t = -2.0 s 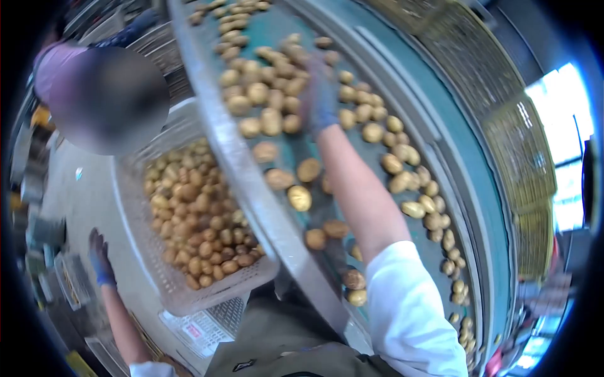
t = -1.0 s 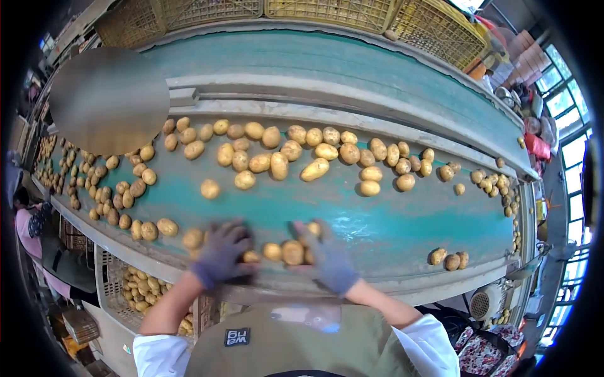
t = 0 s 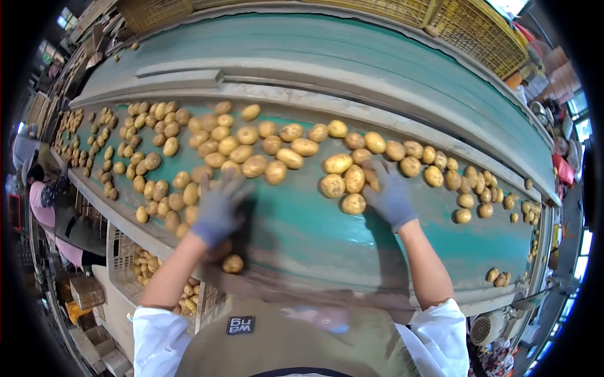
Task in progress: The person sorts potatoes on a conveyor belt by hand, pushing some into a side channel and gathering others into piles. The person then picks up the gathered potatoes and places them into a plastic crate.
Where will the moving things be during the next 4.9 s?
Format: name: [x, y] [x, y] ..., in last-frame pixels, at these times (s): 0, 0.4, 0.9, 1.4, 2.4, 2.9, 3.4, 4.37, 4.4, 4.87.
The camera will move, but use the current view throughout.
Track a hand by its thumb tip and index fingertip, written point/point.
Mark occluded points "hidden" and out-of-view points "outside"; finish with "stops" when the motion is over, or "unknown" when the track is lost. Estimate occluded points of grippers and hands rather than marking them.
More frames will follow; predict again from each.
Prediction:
oval yellow potato: [355, 178] [349, 162] [381, 112] [323, 31] stops
oval yellow potato: [372, 179] [371, 187] [385, 129] [318, 41] stops
left hand: [240, 214]/[254, 187] [165, 159]/[171, 137] [208, 224]/[214, 206] [163, 197]/[163, 188] [129, 194]/[134, 184] [107, 146]/[108, 139] [97, 160]/[98, 150] [87, 138]/[86, 135] [86, 136]/[85, 132] [89, 136]/[92, 125]
right hand: [367, 189]/[368, 163] [337, 179]/[334, 154] [360, 91]/[345, 84] [264, 151]/[275, 138] [200, 140]/[210, 125] [161, 117]/[169, 105] [97, 161]/[96, 150] [90, 148]/[90, 138] [93, 143]/[93, 133] [94, 142]/[101, 130]

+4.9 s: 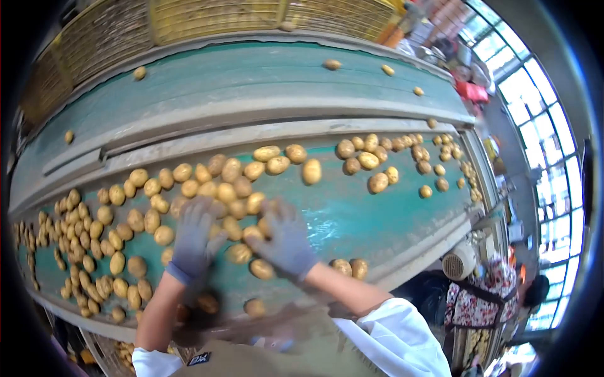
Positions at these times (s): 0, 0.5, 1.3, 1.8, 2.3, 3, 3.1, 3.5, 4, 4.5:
yellow potato: hidden hidden hidden hidden hidden hidden hidden [203, 177] [128, 230] hidden
left hand: [220, 234]/[216, 208] [219, 256]/[218, 233] [146, 234]/[146, 222] [87, 244]/[85, 239] [67, 206]/[71, 198] [215, 171]/[230, 159] [210, 174]/[227, 160] [204, 173]/[220, 175] [131, 240]/[133, 231] [81, 279]/[81, 271]
right hand: [250, 239]/[262, 206] [322, 260]/[343, 233] [159, 241]/[172, 223] [88, 249]/[87, 229] [281, 171]/[292, 160] [189, 199]/[210, 171] [176, 213]/[193, 183] [154, 206]/[172, 187] [95, 258]/[96, 243] [356, 355]/[360, 350]

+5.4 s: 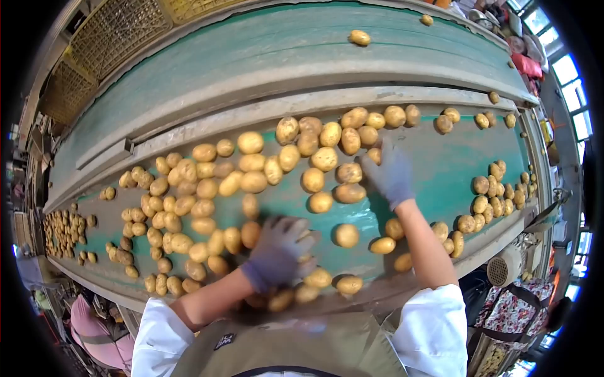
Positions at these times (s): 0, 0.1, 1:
left hand: [316, 265]/[321, 237] [281, 263]/[279, 239] [113, 234]/[108, 228]
right hand: [363, 157]/[372, 147] [346, 168]/[355, 161] [194, 254]/[194, 238]

